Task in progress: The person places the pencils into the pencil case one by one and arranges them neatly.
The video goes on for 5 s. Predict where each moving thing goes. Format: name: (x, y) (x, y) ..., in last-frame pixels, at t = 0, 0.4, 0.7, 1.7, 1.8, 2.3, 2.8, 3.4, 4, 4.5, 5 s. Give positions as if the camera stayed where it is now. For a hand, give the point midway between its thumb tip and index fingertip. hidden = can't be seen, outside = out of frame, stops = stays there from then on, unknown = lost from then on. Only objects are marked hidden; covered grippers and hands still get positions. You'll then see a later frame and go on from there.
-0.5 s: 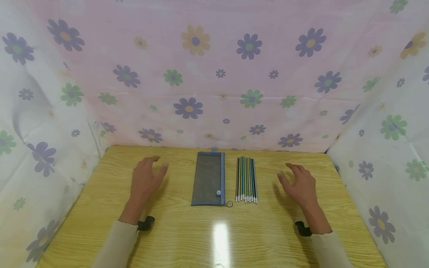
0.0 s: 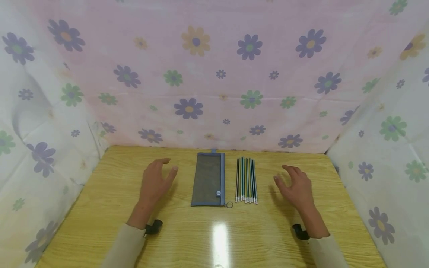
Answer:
left hand: (169, 164) (179, 167) (189, 169) (212, 175) (213, 176) (219, 177) stops
right hand: (275, 171) (270, 174) (266, 176) (257, 178) (256, 179) (253, 179) stops

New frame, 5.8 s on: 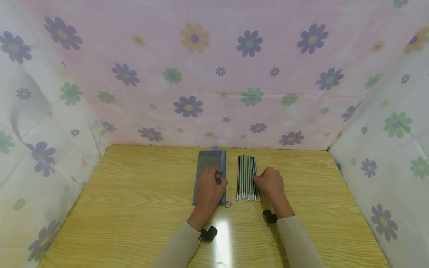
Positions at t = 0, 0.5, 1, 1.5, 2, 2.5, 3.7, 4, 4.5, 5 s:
green striped pencil: (257, 178) (258, 179) (258, 179) (252, 176) (243, 174) (236, 173) (228, 174) (226, 174) hidden hidden
right hand: (255, 182) (253, 182) (254, 182) (249, 178) (243, 177) (235, 178) (228, 177) (225, 177) (223, 175) (228, 175)

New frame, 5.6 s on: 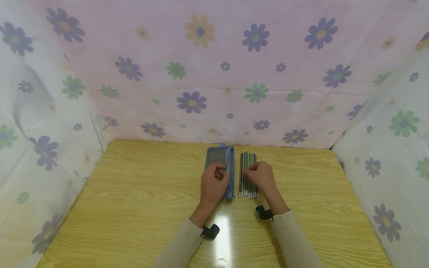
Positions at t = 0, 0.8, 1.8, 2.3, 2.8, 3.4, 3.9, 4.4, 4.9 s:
right hand: (241, 172) (251, 171) (254, 173) (254, 173) (254, 173) (254, 172) (254, 173) (252, 172) (248, 171)

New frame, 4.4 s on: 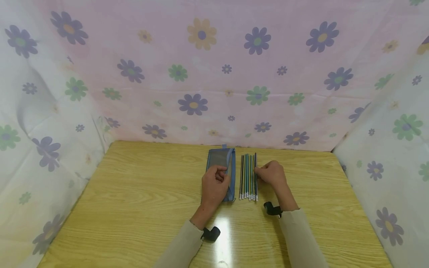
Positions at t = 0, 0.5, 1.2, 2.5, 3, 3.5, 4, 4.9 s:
dark blue striped pencil: (256, 176) (252, 176) (245, 176) (236, 173) (235, 173) (233, 173) hidden hidden
right hand: (253, 175) (249, 173) (244, 173) (233, 170) (231, 169) (228, 169) (229, 169) (244, 169)

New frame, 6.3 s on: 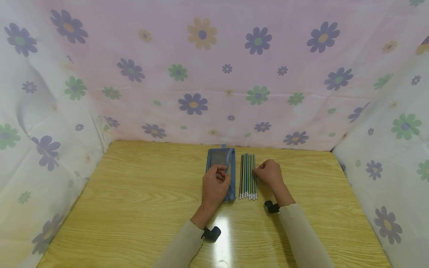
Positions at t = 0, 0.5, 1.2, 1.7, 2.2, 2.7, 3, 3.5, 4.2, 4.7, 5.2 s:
yellow-green striped pencil: (255, 176) (256, 176) (257, 177) (257, 176) (256, 177) (253, 176) (251, 175) (246, 175) (241, 174) (238, 173) (236, 173)
right hand: (252, 173) (252, 174) (252, 171) (252, 173) (252, 174) (249, 173) (247, 172) (245, 173) (237, 170) (234, 170) (232, 170)

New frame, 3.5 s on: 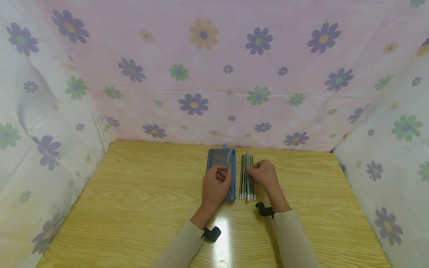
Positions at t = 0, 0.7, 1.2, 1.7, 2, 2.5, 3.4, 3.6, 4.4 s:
yellow-green striped pencil: (247, 175) (241, 175) (238, 174) (236, 173) (235, 173) (233, 173) hidden hidden hidden
right hand: (245, 173) (238, 171) (235, 171) (233, 171) (232, 170) (230, 169) (231, 167) (234, 167) (245, 168)

